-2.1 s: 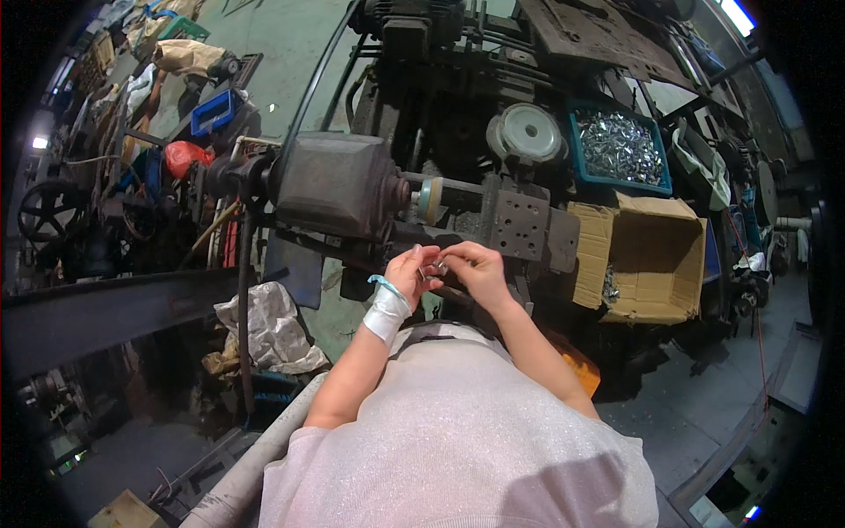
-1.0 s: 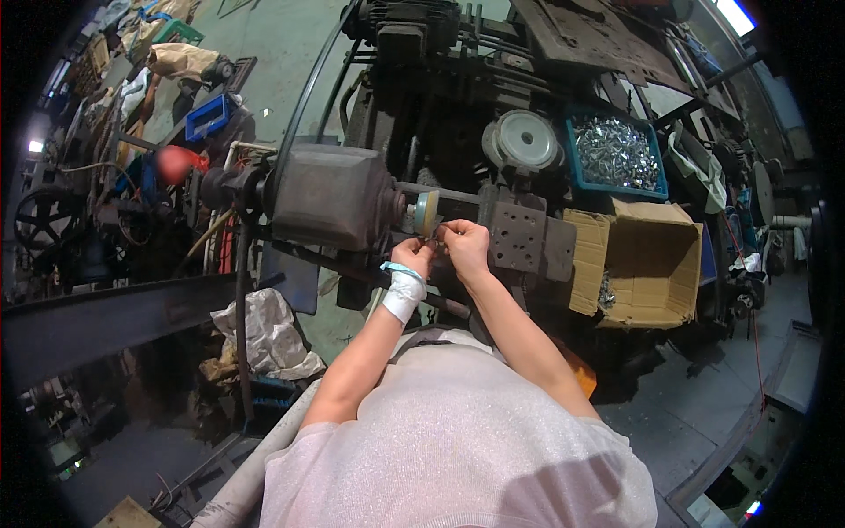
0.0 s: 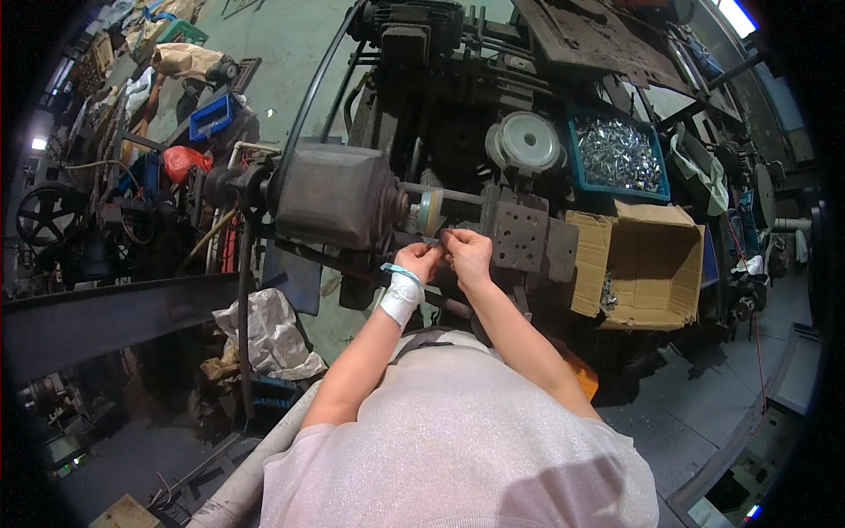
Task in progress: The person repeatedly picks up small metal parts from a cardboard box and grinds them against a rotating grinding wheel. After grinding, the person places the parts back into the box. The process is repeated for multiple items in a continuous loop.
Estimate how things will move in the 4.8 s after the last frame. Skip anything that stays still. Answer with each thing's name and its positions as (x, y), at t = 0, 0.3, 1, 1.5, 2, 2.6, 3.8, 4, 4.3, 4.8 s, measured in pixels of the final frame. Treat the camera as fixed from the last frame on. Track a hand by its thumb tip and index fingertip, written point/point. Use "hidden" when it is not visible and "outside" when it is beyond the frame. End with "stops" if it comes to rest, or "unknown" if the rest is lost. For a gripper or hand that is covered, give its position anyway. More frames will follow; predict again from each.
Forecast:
first handful of small shiny metal parts: (440, 244) (439, 241) (437, 275) (440, 261) (440, 242) (450, 261) (453, 259) (510, 274) (601, 231) hidden
left hand: (439, 247)/(438, 256) (437, 241)/(437, 249) (416, 254)/(435, 258) (437, 265)/(437, 261) (434, 244)/(436, 249) (432, 252)/(440, 260) (433, 253)/(435, 258) (419, 267)/(425, 273) (415, 278)/(422, 284) (401, 307)/(407, 307)
right hand: (444, 232)/(442, 233) (443, 228)/(440, 227) (436, 274)/(434, 265) (448, 256)/(447, 255) (444, 230)/(443, 231) (452, 243)/(448, 239) (457, 238)/(453, 240) (526, 246)/(514, 250) (611, 219)/(599, 216) (646, 241)/(641, 240)

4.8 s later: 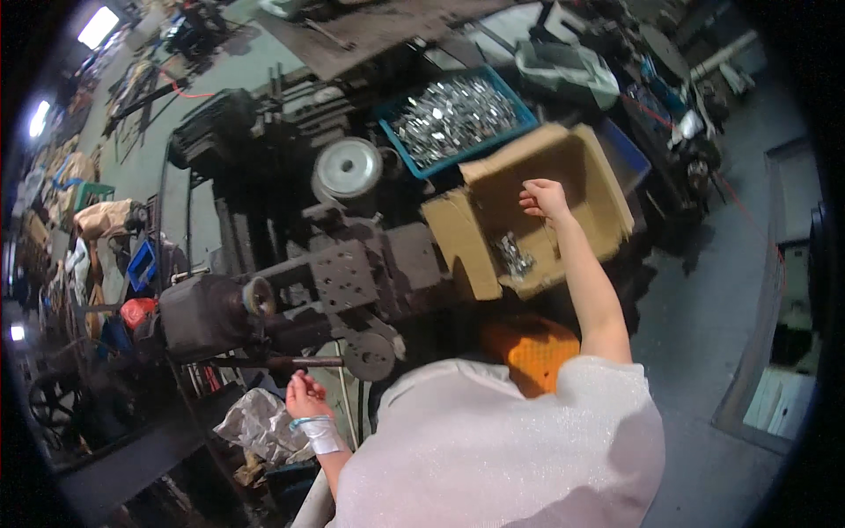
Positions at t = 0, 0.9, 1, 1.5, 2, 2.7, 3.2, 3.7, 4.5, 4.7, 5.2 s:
second handful of small shiny metal parts: (512, 253) (509, 243) (508, 243) (508, 246) (513, 249) (500, 245) (422, 330) (373, 379) (286, 361) (287, 353) (293, 341)
small shiny metal part: hidden hidden hidden hidden hidden hidden hidden (379, 302) (298, 329) (299, 320) (297, 311)
left hand: (291, 376)/(298, 374) (296, 399)/(301, 395) (300, 401)/(304, 397) (306, 401)/(311, 398) (303, 395)/(307, 392) (418, 266)/(447, 261) (399, 289)/(418, 281) (353, 340)/(367, 344) (302, 336)/(305, 331) (299, 326)/(304, 324) (296, 315)/(300, 318)
right hand: (524, 185)/(521, 186) (505, 250)/(499, 238) (506, 251)/(500, 239) (508, 254)/(500, 243) (503, 241)/(500, 237) (485, 230)/(485, 227) (413, 314)/(408, 311) (381, 284)/(374, 287) (297, 319)/(299, 317) (299, 309)/(301, 309) (299, 295)/(303, 297)

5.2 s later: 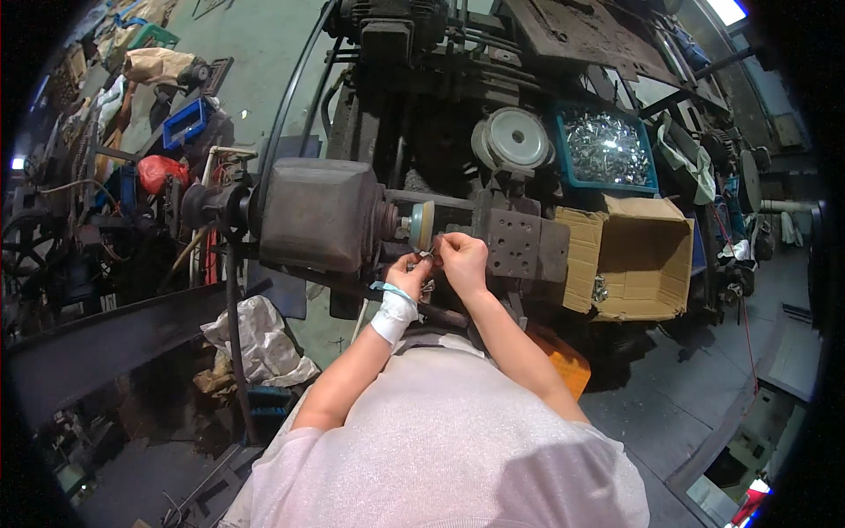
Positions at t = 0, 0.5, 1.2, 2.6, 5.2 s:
right hand: (441, 239)/(440, 242) (446, 245)/(441, 243) (439, 236)/(436, 239) (439, 252)/(439, 252) (445, 259)/(441, 258)

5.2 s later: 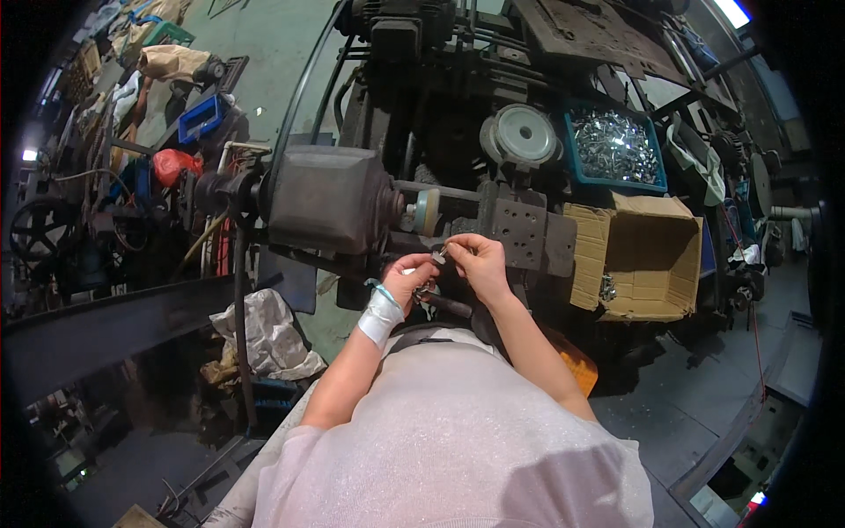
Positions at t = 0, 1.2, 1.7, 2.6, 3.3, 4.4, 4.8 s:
second handful of small shiny metal parts: (425, 289) (424, 284) (428, 271) (428, 286) (429, 275) (429, 274) (428, 267)
left hand: (427, 260)/(433, 260) (429, 254)/(434, 261) (434, 243)/(433, 250) (409, 246)/(437, 263) (435, 249)/(437, 256) (434, 251)/(436, 255) (433, 242)/(435, 246)
right hand: (450, 247)/(446, 247) (451, 245)/(446, 242) (444, 227)/(442, 228) (432, 274)/(429, 261) (442, 233)/(443, 236) (446, 237)/(444, 239) (444, 228)/(443, 230)

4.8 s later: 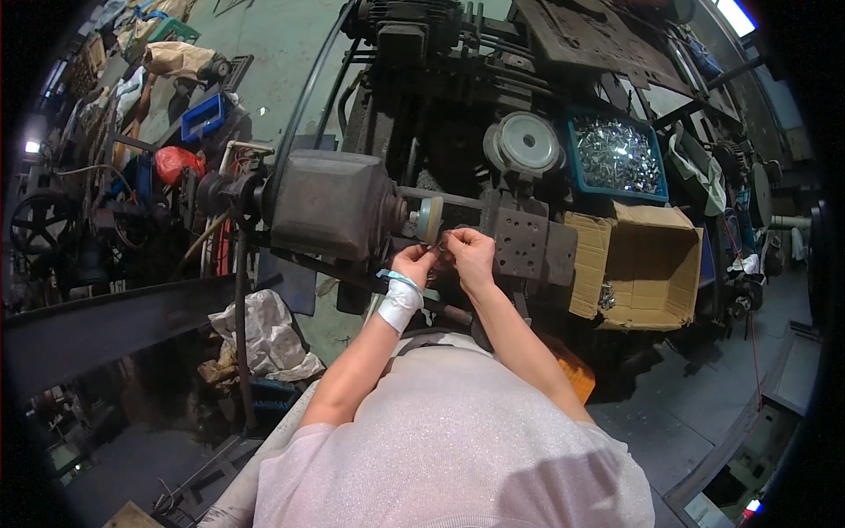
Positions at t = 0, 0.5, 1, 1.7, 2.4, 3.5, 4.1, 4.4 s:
second handful of small shiny metal parts: (429, 273) (425, 286) (424, 294) (427, 279) (426, 290) (426, 282) (426, 284) (426, 291)
left hand: (435, 248)/(436, 253) (415, 254)/(434, 262) (426, 262)/(437, 267) (435, 256)/(434, 262) (428, 256)/(432, 266) (428, 250)/(435, 260) (420, 256)/(439, 262) (429, 263)/(439, 261)
right hand: (445, 235)/(445, 236) (448, 266)/(448, 268) (458, 254)/(453, 255) (448, 244)/(448, 241) (449, 247)/(445, 243) (454, 238)/(451, 238) (441, 274)/(440, 268) (451, 262)/(447, 267)

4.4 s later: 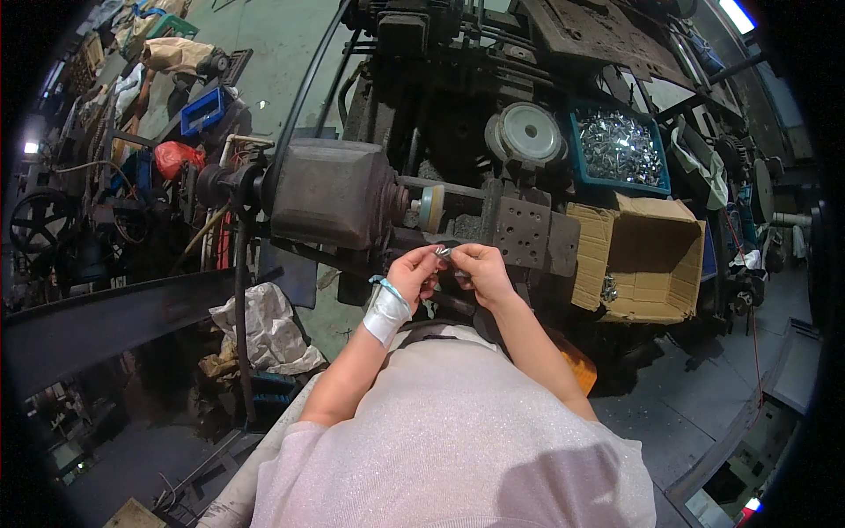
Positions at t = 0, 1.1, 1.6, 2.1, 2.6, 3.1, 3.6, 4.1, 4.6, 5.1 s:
second handful of small shiny metal parts: (428, 281) (426, 262) (425, 273) (425, 262) (415, 277) (425, 287) (437, 287) (428, 273) (426, 259) (424, 271)
small shiny metal part: hidden hidden hidden hidden hidden hidden hidden (444, 255) (434, 238) (442, 241)
left hand: (431, 253)/(441, 251) (437, 243)/(439, 251) (434, 249)/(435, 252) (435, 239)/(436, 246) (417, 263)/(427, 252) (420, 265)/(436, 264) (436, 254)/(455, 265) (441, 261)/(442, 255) (434, 242)/(436, 243) (431, 247)/(437, 255)
right hand: (453, 252)/(449, 258) (449, 227)/(447, 230) (451, 240)/(447, 241) (446, 225)/(445, 229) (525, 218)/(518, 224) (639, 157)/(623, 161) (454, 285)/(452, 277) (458, 247)/(455, 250) (448, 225)/(445, 230) (453, 234)/(448, 232)

